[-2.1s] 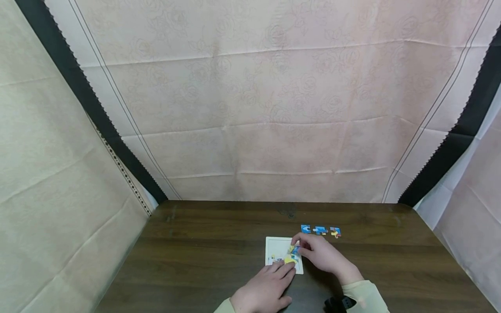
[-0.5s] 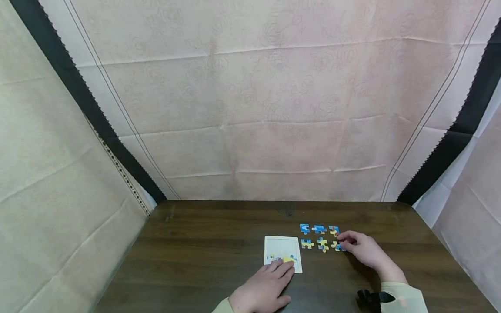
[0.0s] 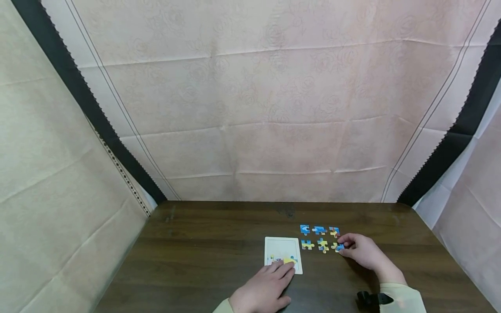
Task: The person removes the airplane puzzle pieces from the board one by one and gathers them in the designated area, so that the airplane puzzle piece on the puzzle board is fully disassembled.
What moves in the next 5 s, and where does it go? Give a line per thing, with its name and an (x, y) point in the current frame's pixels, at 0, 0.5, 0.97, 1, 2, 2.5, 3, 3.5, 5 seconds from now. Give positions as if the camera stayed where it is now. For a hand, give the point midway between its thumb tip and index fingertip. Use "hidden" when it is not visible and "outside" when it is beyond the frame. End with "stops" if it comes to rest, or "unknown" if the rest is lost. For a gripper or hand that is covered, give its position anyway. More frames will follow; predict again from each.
right hand: (337, 247) (337, 247) (335, 244) (334, 244) (291, 257) (282, 254) (273, 257) (272, 256) (272, 253)

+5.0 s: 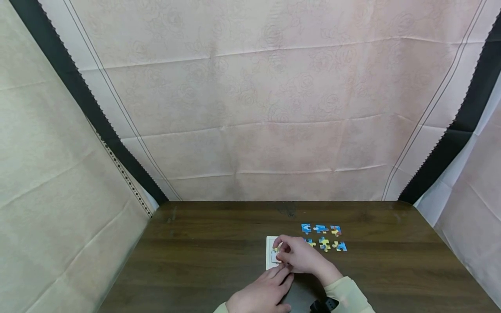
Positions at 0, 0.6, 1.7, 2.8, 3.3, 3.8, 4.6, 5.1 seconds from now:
white and red corner puzzle piece: (276, 256) (297, 250) (311, 260) (310, 260) (309, 260) (309, 260) hidden hidden
right hand: (273, 252) (295, 245) (309, 256) (309, 261) (309, 261) (309, 260) (285, 258) (285, 258)

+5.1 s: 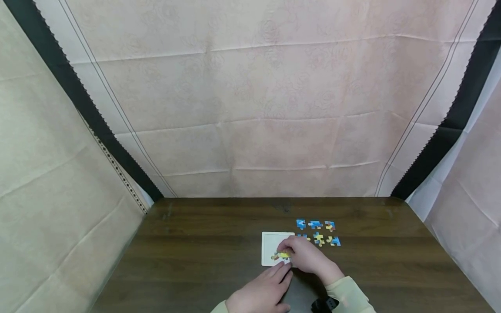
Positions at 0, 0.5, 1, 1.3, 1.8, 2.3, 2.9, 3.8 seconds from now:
white, yellow and orange edge puzzle piece: (280, 258) (279, 258) (279, 255) (283, 251) (302, 245) (322, 256) stops
right hand: (280, 253) (278, 253) (278, 251) (283, 246) (301, 241) (320, 250) (320, 252) (321, 258)

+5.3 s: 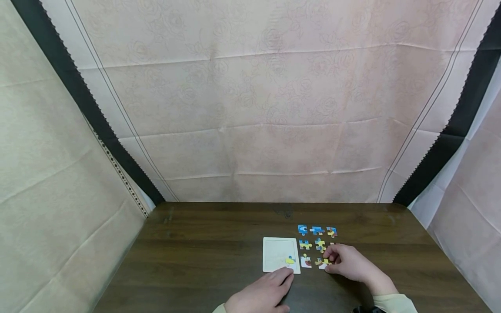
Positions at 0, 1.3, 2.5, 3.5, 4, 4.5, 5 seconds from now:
yellow and white corner puzzle piece: (292, 263) (292, 263) (291, 262) (335, 256) (342, 262) stops
right hand: (323, 265) (314, 257) (289, 264) (331, 252) (340, 257) (339, 263) (339, 265)

